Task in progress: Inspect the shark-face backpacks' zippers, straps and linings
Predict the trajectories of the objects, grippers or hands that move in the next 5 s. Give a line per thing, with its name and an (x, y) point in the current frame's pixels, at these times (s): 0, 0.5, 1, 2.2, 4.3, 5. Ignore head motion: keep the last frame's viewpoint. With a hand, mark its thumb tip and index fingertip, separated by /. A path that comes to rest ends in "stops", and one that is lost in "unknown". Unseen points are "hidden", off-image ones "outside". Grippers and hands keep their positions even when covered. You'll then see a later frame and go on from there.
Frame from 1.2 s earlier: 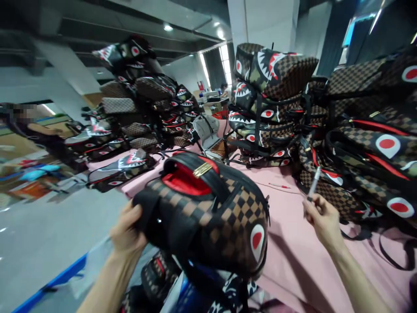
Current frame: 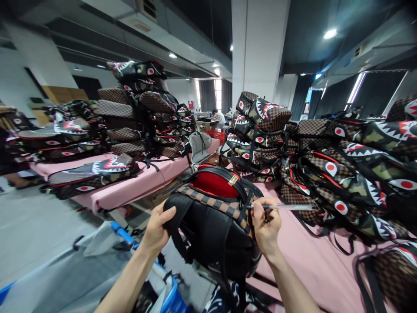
checkered shark-face backpack: (214, 222) (214, 220) (212, 220) (213, 219) (263, 273) hidden
silver marking pen: (281, 207) (282, 205) (281, 205) (281, 204) hidden (324, 228)
left hand: (177, 208)/(180, 200) (177, 210)/(180, 202) (178, 210)/(178, 204) (177, 212)/(177, 207) outside unknown
right hand: (255, 205)/(255, 207) (257, 205)/(256, 209) (257, 205)/(257, 209) (256, 205)/(256, 210) (389, 242)/(387, 255) (315, 240)/(320, 244)

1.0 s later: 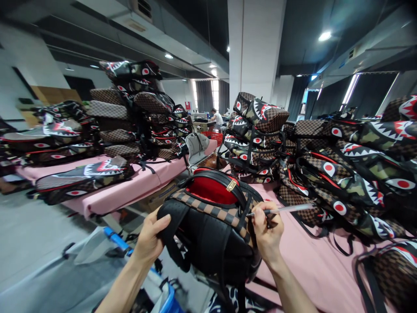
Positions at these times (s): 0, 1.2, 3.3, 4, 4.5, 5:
checkered shark-face backpack: (210, 226) (210, 226) (264, 282) hidden hidden (258, 206)
silver marking pen: (281, 210) (281, 209) hidden (324, 230) (265, 197) hidden
left hand: (173, 217)/(173, 211) (172, 219)/(172, 213) outside unknown
right hand: (257, 210)/(256, 214) (256, 210)/(256, 215) (393, 247)/(391, 261) (315, 243)/(321, 247) (270, 197)/(271, 196) (309, 214)/(298, 214)

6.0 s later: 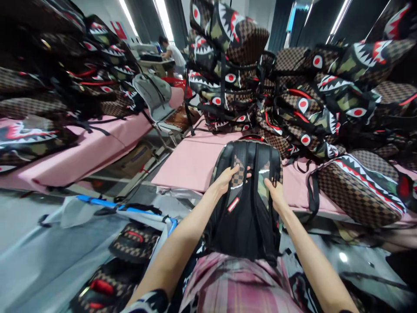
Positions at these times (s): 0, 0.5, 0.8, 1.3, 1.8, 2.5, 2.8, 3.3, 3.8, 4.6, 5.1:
checkered shark-face backpack: (246, 200) (247, 192) (247, 190) (245, 192) (244, 192) (245, 193) (246, 193) (245, 194) (245, 191) (245, 190) (249, 171)
small black thread snips: (274, 183) (272, 187) (272, 186) (269, 205) (273, 207) (273, 205) (273, 205) (273, 206) (272, 206) (286, 176) (278, 157)
left hand: (244, 165)/(247, 168) (235, 166)/(247, 172) (234, 173)/(246, 180) (225, 201)/(234, 205) (225, 205)/(232, 207) (227, 204)/(234, 208) (227, 203)/(234, 206) (225, 209)/(231, 203) (224, 209)/(231, 203) (223, 161)/(223, 161) (265, 133)/(267, 133)
right hand: (264, 178)/(265, 180) (264, 183)/(265, 186) (263, 183)/(264, 186) (262, 200)/(261, 201) (267, 204)/(266, 209) (267, 204)/(266, 209) (266, 204)/(265, 206) (265, 204)/(265, 206) (264, 204)/(265, 206) (278, 173)/(274, 178) (274, 155)/(272, 157)

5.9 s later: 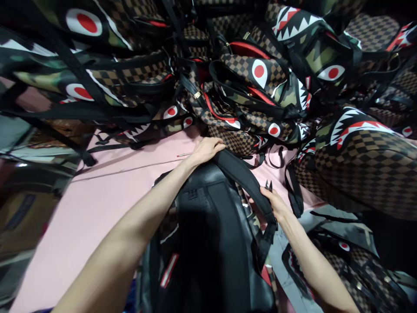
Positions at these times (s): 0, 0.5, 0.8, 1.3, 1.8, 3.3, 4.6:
checkered shark-face backpack: (205, 239) (207, 248) (206, 239) (218, 229) hidden (188, 196) (188, 196)
small black thread snips: (268, 188) (269, 200) (267, 205) (267, 201) hidden hidden hidden
left hand: (224, 146)/(220, 145) (146, 275)/(138, 247) (102, 204)/(117, 197) (115, 197)/(137, 193) unknown
right hand: (259, 187)/(253, 192) (258, 200)/(252, 203) (254, 206)/(250, 208) (254, 206)/(253, 205) unknown

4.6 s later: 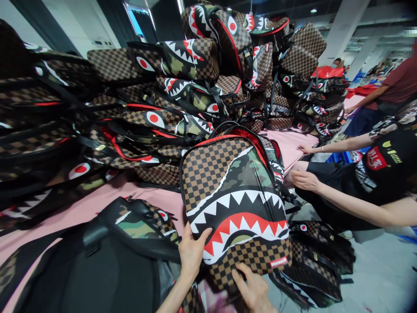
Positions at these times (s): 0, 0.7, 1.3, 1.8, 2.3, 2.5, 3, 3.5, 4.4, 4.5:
checkered shark-face backpack: (235, 209) (235, 208) (235, 213) (229, 228) (227, 223) (227, 223) (230, 223) (229, 222) (230, 226) (231, 225)
left hand: (207, 227)/(196, 217) (208, 227)/(195, 216) (207, 229)/(197, 221) (198, 242)/(192, 233) (196, 241)/(188, 233) (196, 241)/(188, 233) (200, 242)/(194, 237) (200, 241)/(193, 234) (199, 240)/(192, 232) (198, 238)/(192, 230)
right hand: (244, 280)/(234, 272) (244, 281)/(234, 273) (258, 265)/(251, 257) (259, 220)/(254, 208) (253, 223)/(254, 212) (252, 223)/(253, 213) (250, 204)/(249, 194) (253, 213)/(247, 201) (250, 201)/(247, 192) (250, 202)/(247, 192)

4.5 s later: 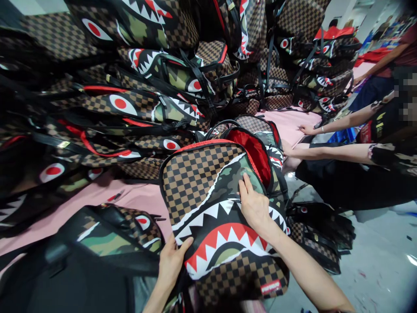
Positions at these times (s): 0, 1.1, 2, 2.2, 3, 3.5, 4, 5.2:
checkered shark-face backpack: (225, 220) (230, 218) (229, 213) (229, 213) (230, 222) (232, 222) (233, 221) (231, 219)
right hand: (245, 195)/(241, 183) (265, 256)/(250, 235) (295, 268)/(293, 250) (292, 258)/(287, 244) unknown

